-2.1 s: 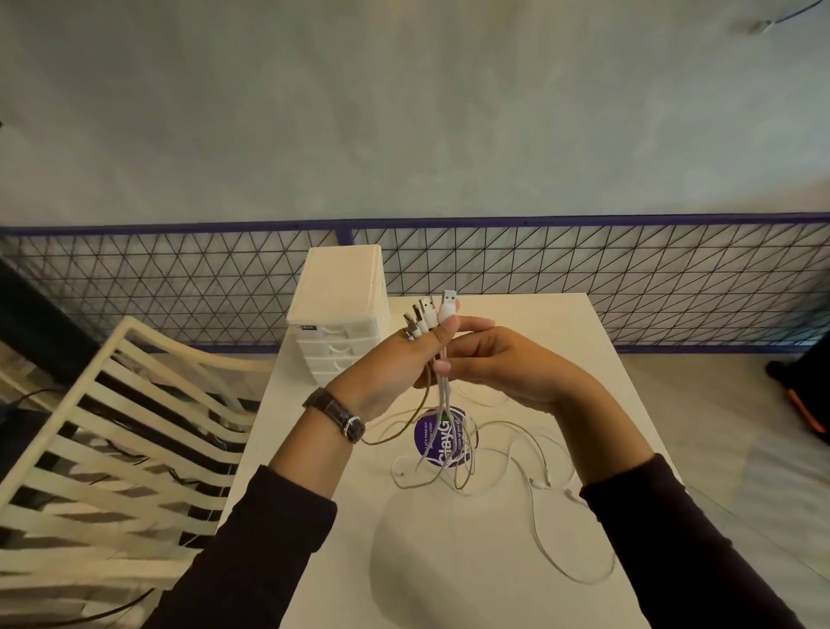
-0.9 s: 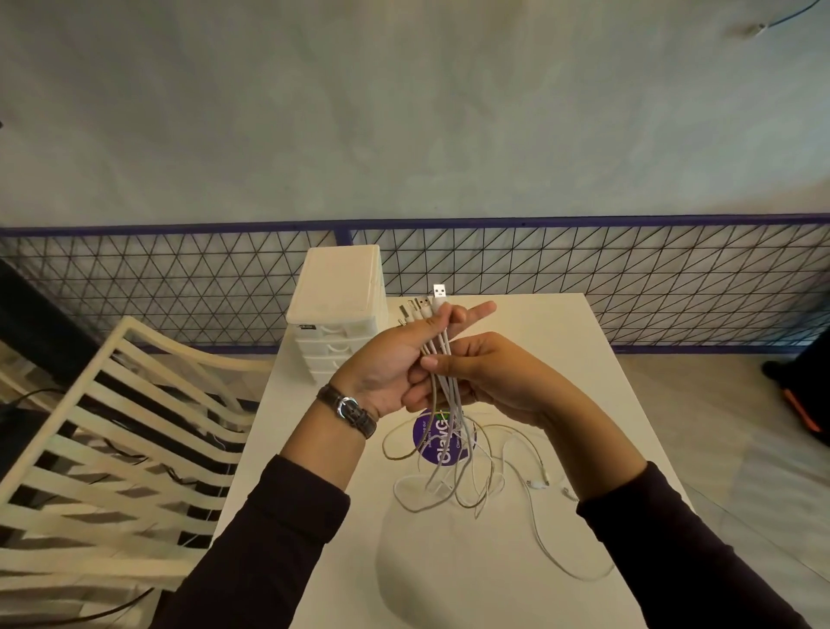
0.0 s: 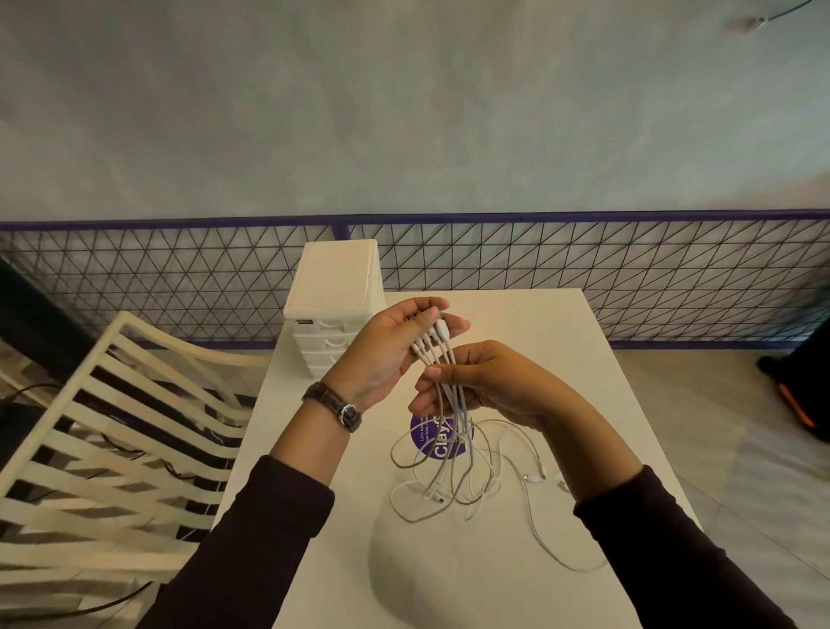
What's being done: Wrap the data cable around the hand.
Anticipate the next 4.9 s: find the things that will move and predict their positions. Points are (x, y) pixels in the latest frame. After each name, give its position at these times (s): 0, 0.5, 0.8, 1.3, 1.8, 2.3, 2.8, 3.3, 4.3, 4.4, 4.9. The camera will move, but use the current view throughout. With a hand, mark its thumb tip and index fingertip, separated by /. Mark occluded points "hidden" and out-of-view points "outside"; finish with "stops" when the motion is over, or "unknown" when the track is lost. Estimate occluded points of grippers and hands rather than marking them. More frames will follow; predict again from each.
bundle of white data cables: (444, 361) (445, 362) (445, 365) (451, 370) (443, 383) (442, 377) (432, 378) (428, 380) (412, 388) (408, 389) (420, 370)
left hand: (434, 311)/(451, 307) (444, 317)/(468, 308) (446, 319)/(467, 313) (461, 352)/(472, 368) (452, 348)/(488, 349) (452, 331)/(493, 338) (425, 315)/(473, 316) (422, 318)/(471, 314) (389, 300)/(435, 292) (392, 298)/(443, 294) (395, 278)/(443, 268)
right hand: (426, 374)/(415, 390) (432, 360)/(415, 386) (432, 373)/(416, 389) (434, 376)/(422, 393) (427, 393)/(419, 411) (431, 397)/(416, 410) (434, 414)/(424, 430) (428, 434)/(418, 442) (436, 451)/(426, 455) (435, 454)/(429, 457) (428, 396)/(406, 392)

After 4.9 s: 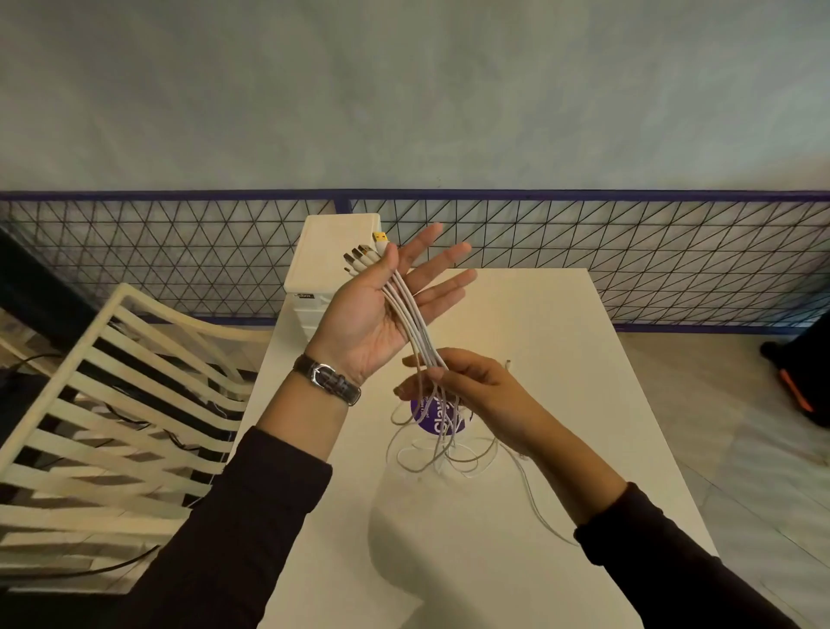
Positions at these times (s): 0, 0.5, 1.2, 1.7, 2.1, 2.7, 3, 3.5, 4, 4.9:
bundle of white data cables: (421, 344) (420, 339) (410, 335) (359, 310) (352, 297) (417, 277) (426, 272) (411, 252) (391, 255) (370, 278)
left hand: (397, 249)/(447, 239) (383, 251)/(427, 239) (352, 231)/(398, 217) (233, 201)/(269, 170) (226, 203)/(260, 172) (332, 203)/(361, 172) (331, 199)/(358, 162) (311, 175)/(339, 131) (284, 174)/(309, 135) (292, 202)/(324, 171)
right hand: (429, 369)/(407, 366) (447, 386)/(427, 390) (442, 393)/(423, 402) (498, 432)/(492, 438) (540, 417)/(527, 410) (434, 396)/(424, 397) (424, 419)/(443, 383) (424, 412)/(424, 408) (440, 424)/(446, 425) (545, 415)/(526, 393)

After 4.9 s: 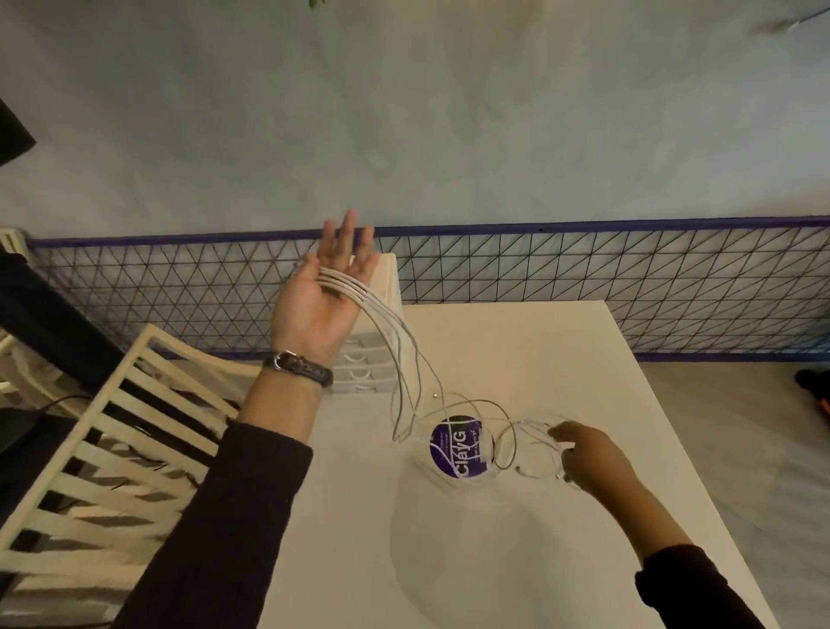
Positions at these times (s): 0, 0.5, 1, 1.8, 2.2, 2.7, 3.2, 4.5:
bundle of white data cables: (389, 324) (428, 371) (437, 386) (442, 403) (429, 406) (471, 465) (487, 531) (447, 356)
left hand: (314, 254)/(345, 225) (426, 315)/(473, 312) (450, 344)/(496, 344) (455, 353)/(502, 367) (432, 341)/(491, 346) (524, 496)/(545, 522) (513, 564)/(513, 587) (479, 370)/(484, 349)
right hand: (571, 459)/(549, 435) (422, 375)/(414, 410) (432, 403)/(415, 408) (437, 439)/(428, 427) (436, 448)/(432, 437) (463, 409)/(461, 398) (464, 440)/(458, 447) (502, 360)/(485, 330)

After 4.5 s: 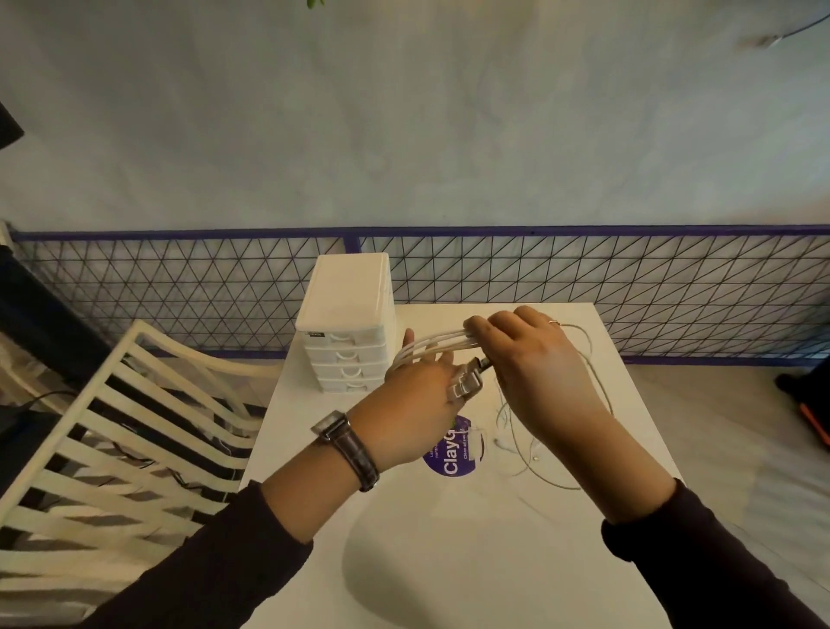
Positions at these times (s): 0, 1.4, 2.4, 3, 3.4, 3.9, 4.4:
bundle of white data cables: (438, 353) (428, 372) (428, 389) (436, 374) (419, 349) (403, 323) (371, 312)
left hand: (469, 367)/(474, 347) (414, 330)/(448, 306) (440, 338)/(486, 335) (442, 327)/(479, 312) (418, 291)/(471, 284) (401, 261)/(456, 255) (395, 244)/(470, 255)
right hand: (492, 358)/(475, 328) (454, 392)/(449, 365) (426, 393)/(419, 382) (438, 375)/(428, 383) (427, 400)/(420, 412) (419, 413)/(414, 410) (431, 350)/(431, 344)

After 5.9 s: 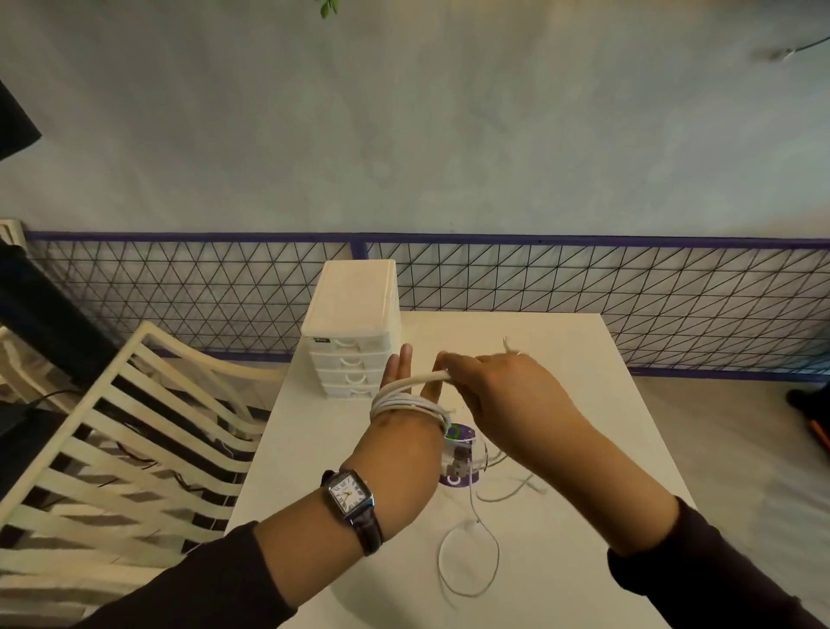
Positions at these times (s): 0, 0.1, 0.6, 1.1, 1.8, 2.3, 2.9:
bundle of white data cables: (410, 399) (417, 384) (418, 369) (421, 357) (422, 370) (417, 387) (422, 361)
left hand: (431, 428)/(422, 361) (466, 401)/(449, 326) (477, 379)/(461, 296) (476, 330)/(455, 288) (422, 330)/(425, 321) (433, 358)/(426, 332) (433, 320)/(459, 304)
right hand: (458, 391)/(444, 374) (476, 384)/(454, 337) (500, 329)/(498, 312) (463, 363)/(464, 316) (466, 402)/(453, 359) (464, 454)/(446, 442) (446, 402)/(444, 395)

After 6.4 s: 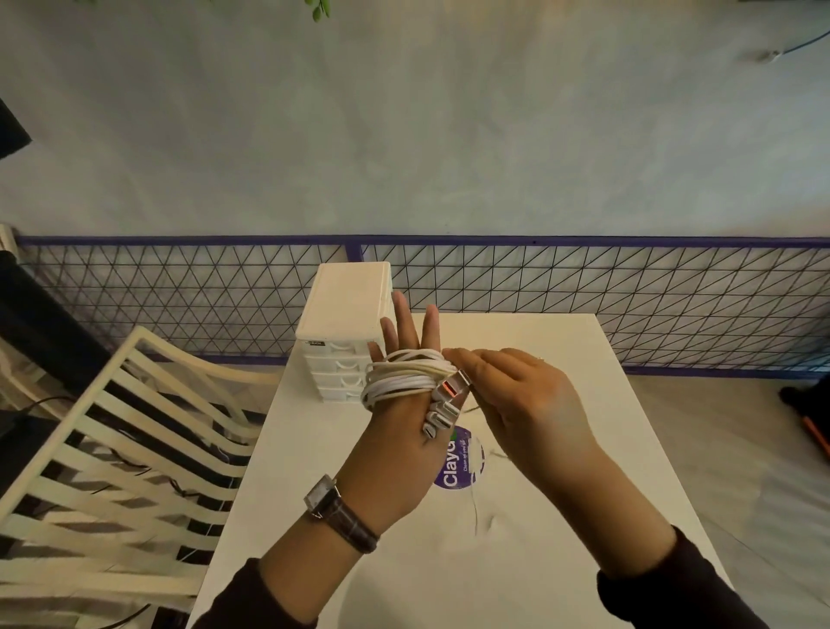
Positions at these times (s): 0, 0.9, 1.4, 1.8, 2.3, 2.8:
bundle of white data cables: (409, 375) (381, 365) (400, 363) (394, 359) (335, 329) (328, 318)
left hand: (455, 398)/(430, 344) (436, 336)/(378, 270) (427, 343)/(433, 308) (421, 343)/(421, 301) (331, 292)/(344, 301) (328, 280)/(328, 289)
right hand: (460, 389)/(449, 353) (433, 393)/(431, 370) (454, 370)/(450, 370) (470, 368)/(485, 365) (449, 502)/(454, 483) (510, 467)/(506, 462)

